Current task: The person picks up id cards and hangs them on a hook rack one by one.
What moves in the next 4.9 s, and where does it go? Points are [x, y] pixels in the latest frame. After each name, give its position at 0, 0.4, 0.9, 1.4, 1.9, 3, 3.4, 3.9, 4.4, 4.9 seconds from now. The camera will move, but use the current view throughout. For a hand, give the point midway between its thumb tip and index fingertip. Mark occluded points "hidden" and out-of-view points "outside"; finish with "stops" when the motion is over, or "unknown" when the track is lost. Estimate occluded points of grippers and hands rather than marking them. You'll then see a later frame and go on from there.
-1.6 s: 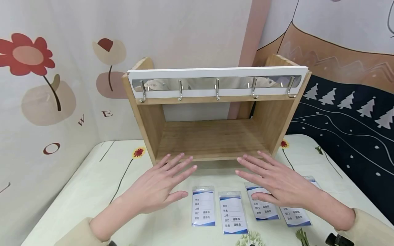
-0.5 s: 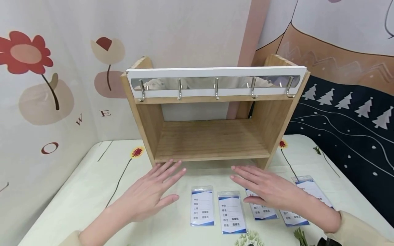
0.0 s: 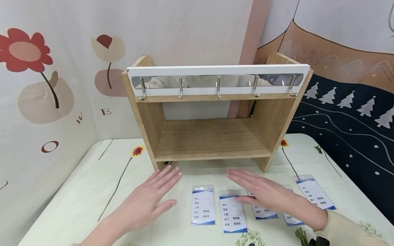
left hand: [173, 188] [159, 181] [143, 173] [142, 172] [147, 173] [151, 171] stops
right hand: [225, 188] [223, 188] [210, 190] [205, 190] [202, 190] [200, 194] [200, 193] [199, 191] [198, 186] [198, 182]

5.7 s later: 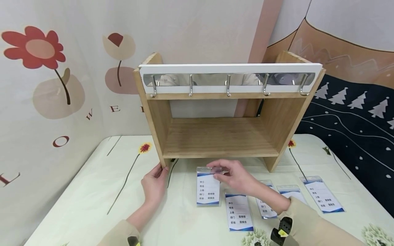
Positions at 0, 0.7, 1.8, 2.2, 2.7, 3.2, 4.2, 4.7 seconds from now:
blue and white ID card in clear sleeve: [208, 187] [205, 162] [193, 136] [185, 131] [173, 125] [158, 118] [151, 118] [154, 119]
right hand: [205, 172] [206, 152] [194, 127] [188, 121] [175, 114] [160, 106] [152, 97] [154, 97]

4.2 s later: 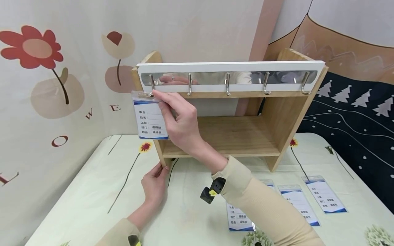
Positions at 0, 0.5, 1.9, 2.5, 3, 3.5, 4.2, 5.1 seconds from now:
right hand: [150, 97] [153, 96] [196, 148] [221, 163] [229, 172] [233, 177] [235, 191] [235, 194]

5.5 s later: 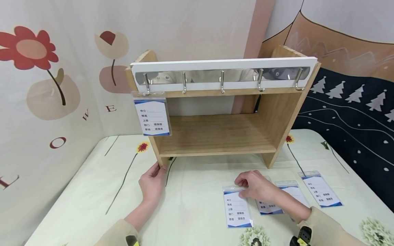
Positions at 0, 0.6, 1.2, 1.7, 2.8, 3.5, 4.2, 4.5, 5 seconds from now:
blue and white ID card in clear sleeve: [238, 207] [238, 207] [237, 206] [234, 202] [231, 198] [231, 193] [229, 186] [227, 182] [224, 174]
right hand: [232, 192] [232, 192] [230, 191] [228, 185] [226, 180] [226, 176] [226, 171] [225, 166] [221, 159]

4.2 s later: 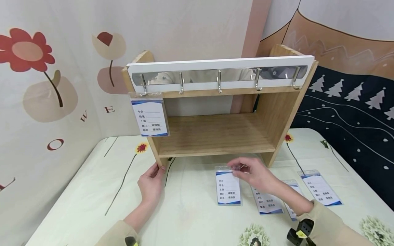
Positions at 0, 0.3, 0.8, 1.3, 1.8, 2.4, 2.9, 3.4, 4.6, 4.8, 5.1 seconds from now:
blue and white ID card in clear sleeve: [228, 186] [226, 182] [223, 174] [218, 164] [207, 147] [196, 131] [187, 124] [185, 117] [181, 115] [183, 113] [184, 113]
right hand: [225, 171] [224, 166] [219, 159] [215, 149] [205, 133] [196, 115] [187, 106] [182, 97] [186, 100] [190, 106] [202, 121]

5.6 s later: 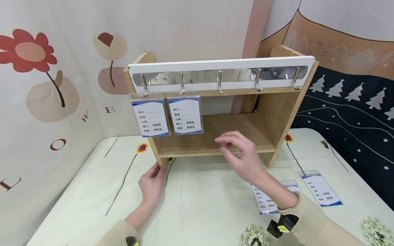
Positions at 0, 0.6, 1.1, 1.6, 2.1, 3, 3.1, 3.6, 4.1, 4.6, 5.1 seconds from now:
right hand: [214, 145] [227, 167] [233, 182] [235, 182] [240, 179] [254, 178] [254, 179] stops

